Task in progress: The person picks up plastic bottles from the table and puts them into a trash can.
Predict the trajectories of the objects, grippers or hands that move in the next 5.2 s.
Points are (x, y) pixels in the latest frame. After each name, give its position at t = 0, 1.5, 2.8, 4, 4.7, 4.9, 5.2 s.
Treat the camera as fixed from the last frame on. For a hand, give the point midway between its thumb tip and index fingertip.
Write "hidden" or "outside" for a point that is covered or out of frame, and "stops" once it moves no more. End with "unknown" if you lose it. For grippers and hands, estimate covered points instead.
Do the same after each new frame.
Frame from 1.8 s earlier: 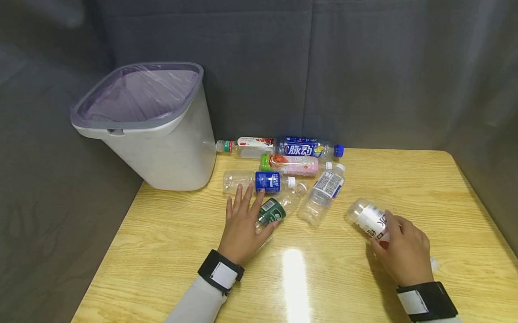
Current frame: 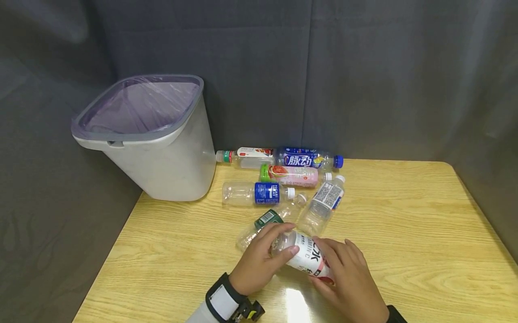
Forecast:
clear bottle with white and red label: (314, 257) (137, 109) hidden hidden hidden hidden hidden
clear bottle with white and blue label: (322, 205) (322, 207) (331, 212) (289, 236) (252, 202) (224, 177) (162, 129)
left hand: (295, 232) (120, 113) (175, 140) (279, 205) (239, 174) (208, 154) (146, 113)
right hand: (310, 253) (305, 217) (317, 228) (279, 266) (288, 234) (288, 223) (277, 223)

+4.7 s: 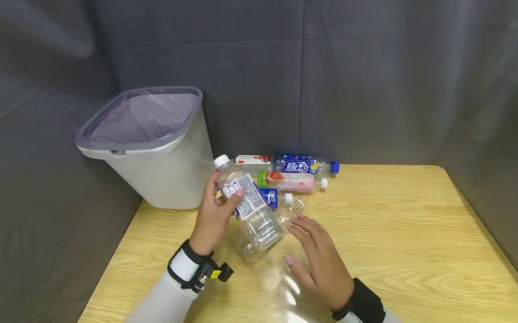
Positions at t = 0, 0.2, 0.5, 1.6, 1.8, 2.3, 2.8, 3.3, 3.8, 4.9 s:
clear bottle with white and blue label: (250, 205) (222, 181) (164, 135) hidden hidden hidden hidden hidden hidden hidden
clear bottle with green label: (263, 239) (263, 239) (263, 239) (275, 240) (276, 238) (280, 238) (284, 244) (286, 245) (255, 215) (107, 114)
left hand: (237, 179) (208, 159) (149, 121) (107, 101) (112, 104) (218, 187) (276, 239) (278, 245) (251, 216) (111, 127)
right hand: (285, 235) (286, 226) (275, 227) (275, 231) (276, 230) (281, 232) (282, 240) (283, 239) (279, 223) (266, 201)

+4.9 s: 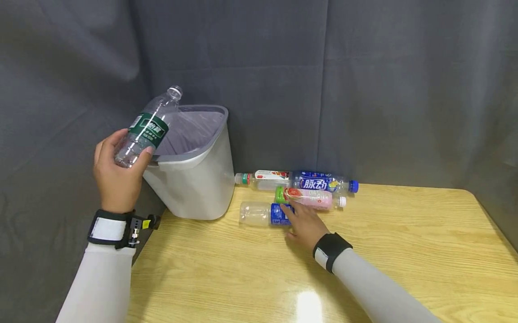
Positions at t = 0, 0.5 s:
left hand: (148, 140) (146, 127)

